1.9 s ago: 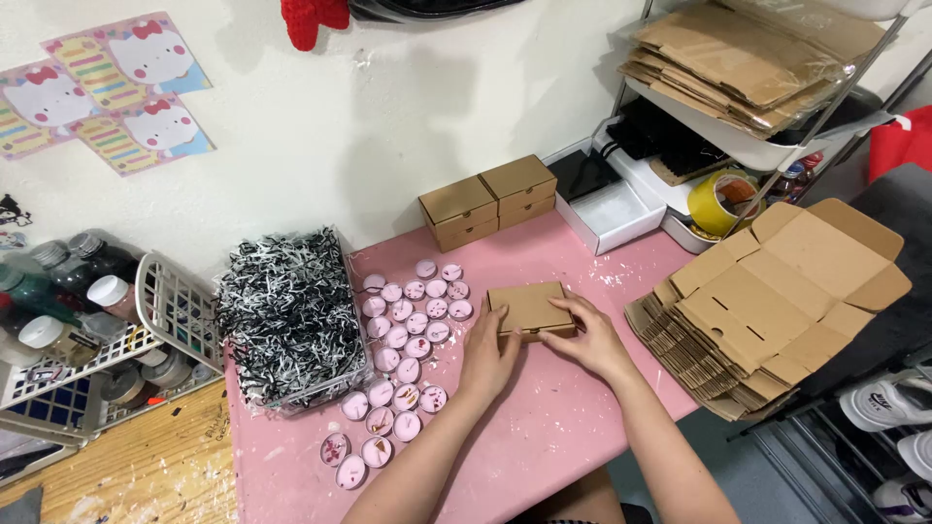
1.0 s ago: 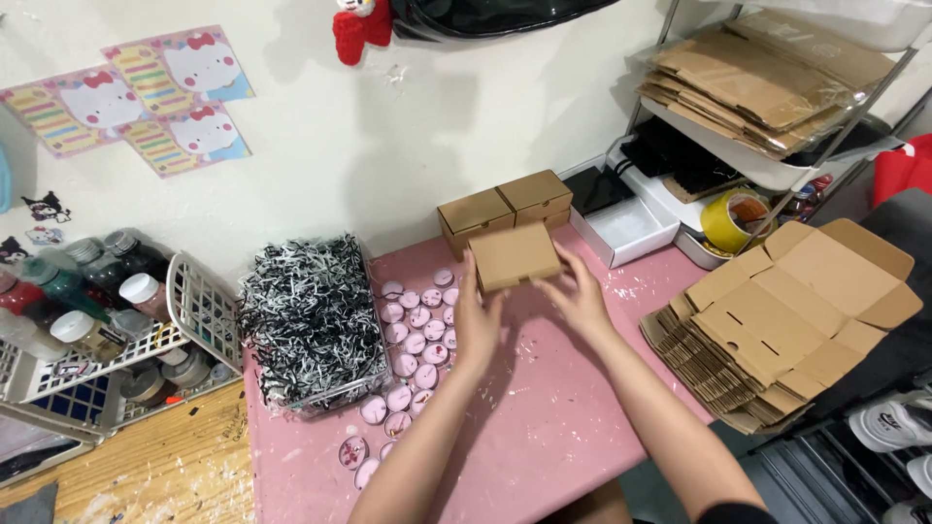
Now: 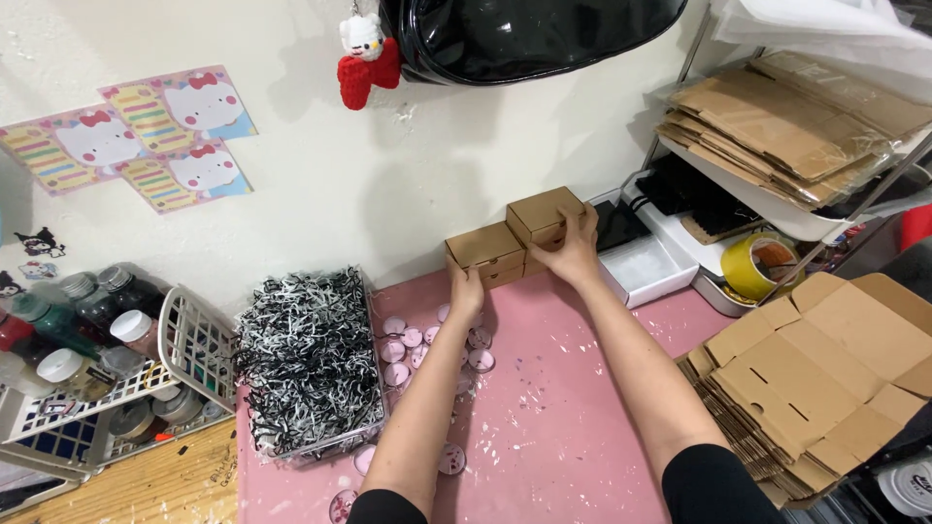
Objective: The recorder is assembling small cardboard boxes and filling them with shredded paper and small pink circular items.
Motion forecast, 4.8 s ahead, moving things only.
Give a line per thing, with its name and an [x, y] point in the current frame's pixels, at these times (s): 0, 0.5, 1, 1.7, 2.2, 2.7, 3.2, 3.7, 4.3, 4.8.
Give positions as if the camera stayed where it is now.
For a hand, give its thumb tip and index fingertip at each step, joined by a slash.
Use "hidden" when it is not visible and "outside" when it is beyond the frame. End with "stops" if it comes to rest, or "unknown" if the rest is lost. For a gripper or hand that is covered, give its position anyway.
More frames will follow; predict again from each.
fold-up brown cardboard box: [823, 364] [823, 364] [823, 364] [849, 379] [896, 386] [602, 353] [553, 338] [562, 359] [540, 333] [538, 349]
left hand: [472, 261]/[448, 248] [487, 262]/[451, 244] [697, 414]/[709, 376] [726, 455]/[723, 406] [743, 448]/[734, 403] [566, 379]/[539, 308] [511, 372]/[490, 317] [553, 459]/[520, 332] [525, 381]/[490, 335] [517, 388]/[504, 350]
right hand: [531, 250]/[562, 205] [534, 253]/[577, 206] [729, 391]/[732, 384] [759, 402]/[752, 394] [801, 393]/[811, 381] [616, 453]/[602, 436] [621, 383]/[619, 327] [589, 371]/[594, 333] [578, 380]/[590, 328] [562, 390]/[580, 338]

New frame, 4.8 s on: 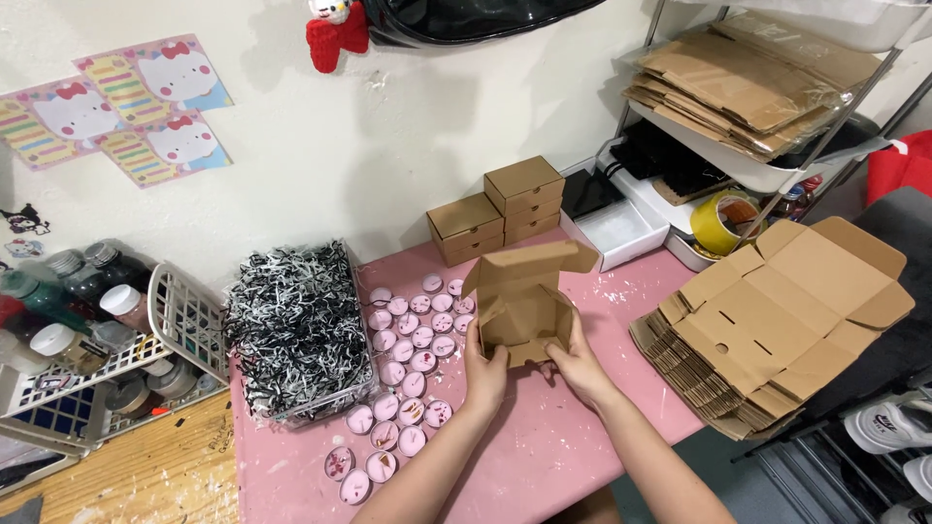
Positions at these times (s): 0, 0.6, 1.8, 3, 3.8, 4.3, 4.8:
fold-up brown cardboard box: [521, 309] [525, 309] [538, 339] stops
handful of black and white shredded paper: hidden hidden [325, 360] [449, 267] [551, 323] [543, 302] [543, 322]
left hand: [504, 348]/[489, 313] [512, 343]/[484, 306] [333, 396]/[318, 336] [328, 333]/[323, 340] [553, 363]/[539, 309] [511, 308]/[509, 299] [524, 337]/[527, 317]
right hand: [546, 347]/[562, 296] [557, 329]/[549, 307] [335, 374]/[326, 355] [477, 272]/[459, 248] [568, 326]/[544, 308] [569, 299]/[561, 284] [561, 317]/[553, 305]

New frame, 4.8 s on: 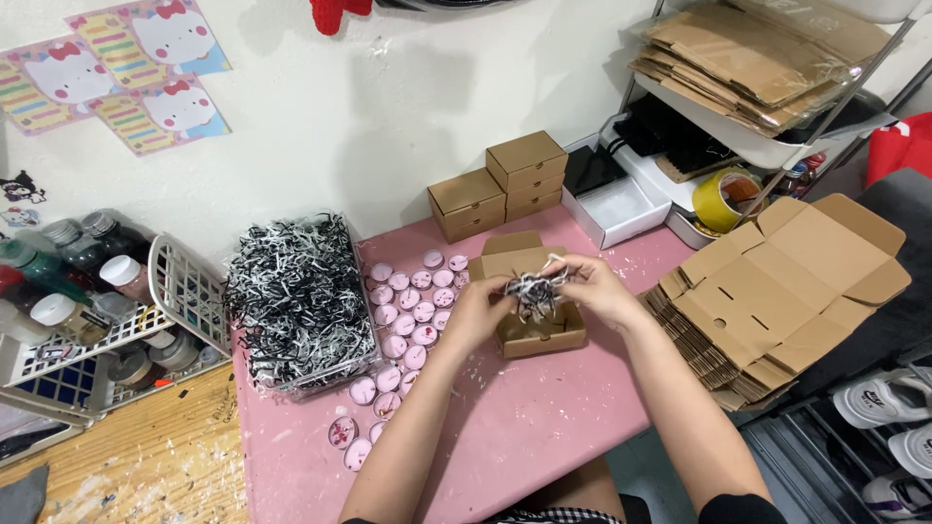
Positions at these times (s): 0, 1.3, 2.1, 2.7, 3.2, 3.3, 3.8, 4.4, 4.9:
handful of black and white shredded paper: [534, 291] [560, 286] [540, 331] [533, 334] [532, 343] stops
left hand: [515, 306]/[519, 286] [532, 282]/[533, 257] [513, 330]/[514, 310] [502, 331]/[504, 334] [515, 353]/[512, 335] [514, 349]/[514, 331] [503, 328]/[502, 314] [505, 331]/[502, 318] [493, 341]/[494, 321]
right hand: [552, 286]/[544, 275] [581, 289]/[577, 275] [573, 316]/[563, 286] [561, 316]/[551, 301] [557, 362]/[547, 333] [558, 367]/[542, 333] [550, 337]/[546, 308] [550, 333]/[548, 304] [568, 281]/[572, 276]

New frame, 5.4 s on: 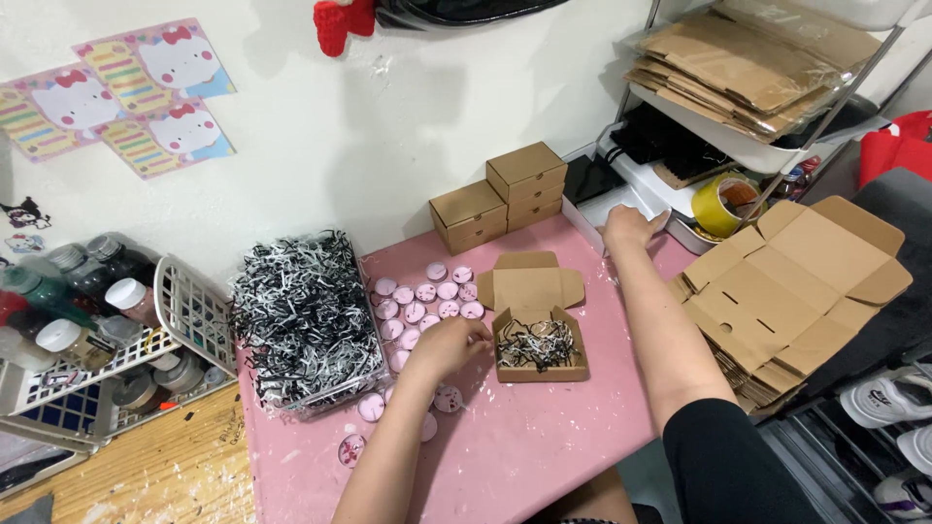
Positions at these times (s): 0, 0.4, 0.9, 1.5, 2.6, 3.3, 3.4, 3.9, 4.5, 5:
fold-up brown cardboard box: [536, 325] [536, 325] [536, 325] [536, 325] [536, 325] [536, 325] [536, 325] [536, 325] [549, 303] [564, 310]
small clear plastic bag: hidden [605, 258] [518, 301] [486, 323] [488, 356] [500, 353] [502, 374] [498, 359] [466, 338] [456, 332]
left hand: [485, 346]/[488, 338] [497, 344]/[486, 345] [486, 296]/[464, 258] [482, 303]/[474, 292] [500, 347]/[508, 295] [500, 328]/[494, 325] [499, 331]/[498, 329] [494, 332]/[493, 335] [454, 323]/[450, 319] [455, 326]/[445, 319]
right hand: [598, 231]/[620, 225] [587, 214]/[588, 216] [540, 286]/[526, 279] [512, 312]/[514, 288] [508, 330]/[505, 327] [512, 329]/[511, 335] [514, 326]/[514, 334] [514, 338]/[511, 344] [493, 340]/[489, 322] [473, 329]/[479, 288]

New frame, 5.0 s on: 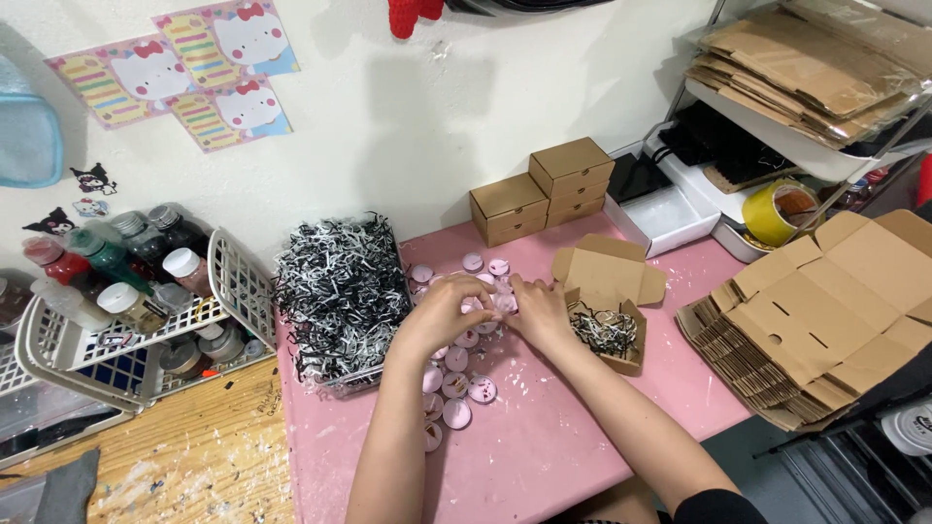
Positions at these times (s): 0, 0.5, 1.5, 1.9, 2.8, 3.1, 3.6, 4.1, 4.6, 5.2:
fold-up brown cardboard box: [604, 310] [604, 310] [604, 310] [604, 310] [602, 298] [601, 296] [588, 295] [586, 298] [583, 311] [579, 308]
handful of black and white shredded paper: [604, 332] [604, 332] [604, 332] [604, 332] [604, 332] [604, 332] [604, 332] [657, 289] [662, 286] [652, 277]
small clear plastic bag: [497, 323] [495, 332] [526, 333] [566, 320] [605, 307] [587, 312] [581, 317] [581, 324] [576, 319] [574, 317]
small round pink candle: [505, 303] [515, 278] [528, 324] [570, 323] [615, 310] [595, 314] [587, 320] [588, 326] [578, 316] [577, 313]
left hand: [496, 317]/[486, 309] [490, 327]/[490, 320] [524, 307]/[519, 305] [544, 298]/[532, 266] [568, 336]/[556, 310] [569, 336]/[546, 293] [566, 336]/[536, 294] [589, 361]/[549, 290] [582, 345]/[525, 284] [573, 339]/[528, 288]
right hand: [507, 322]/[516, 282] [523, 298]/[520, 248] [553, 294]/[544, 260] [574, 294]/[565, 290] [624, 313]/[642, 282] [612, 310]/[617, 282] [609, 304]/[618, 282] [616, 295]/[607, 290] [612, 304]/[610, 281] [585, 321]/[625, 273]

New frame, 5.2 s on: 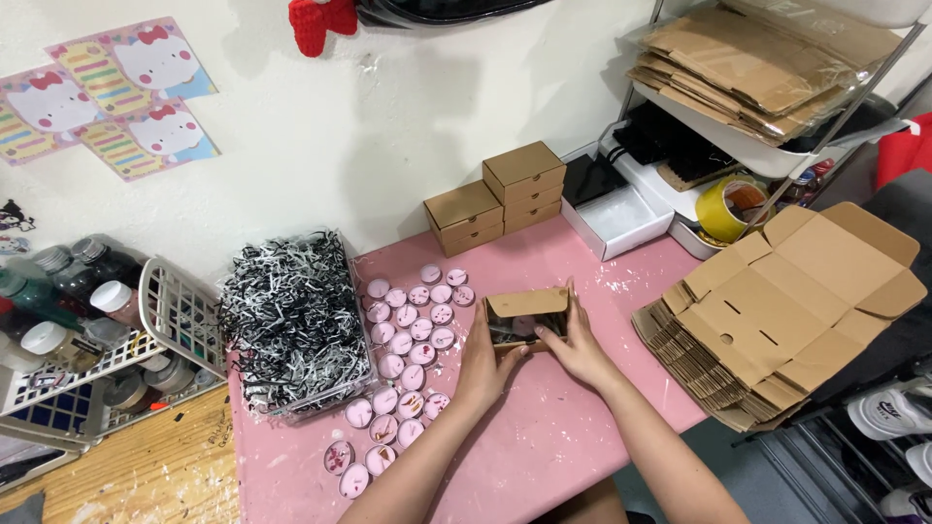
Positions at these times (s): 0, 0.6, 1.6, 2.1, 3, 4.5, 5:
fold-up brown cardboard box: [527, 320] [528, 315] [520, 314] [519, 315] [515, 294] [460, 199] [460, 199]
left hand: [525, 352]/[478, 302] [530, 353]/[478, 301] [513, 346]/[472, 307] [507, 331]/[484, 301] [509, 328]/[466, 277] [609, 318]/[623, 280] [673, 336]/[678, 318]
right hand: [538, 331]/[575, 279] [545, 320]/[563, 286] [542, 326]/[557, 295] [542, 322]/[548, 298] [556, 304]/[560, 284] [638, 286]/[640, 259] [690, 341]/[695, 334]

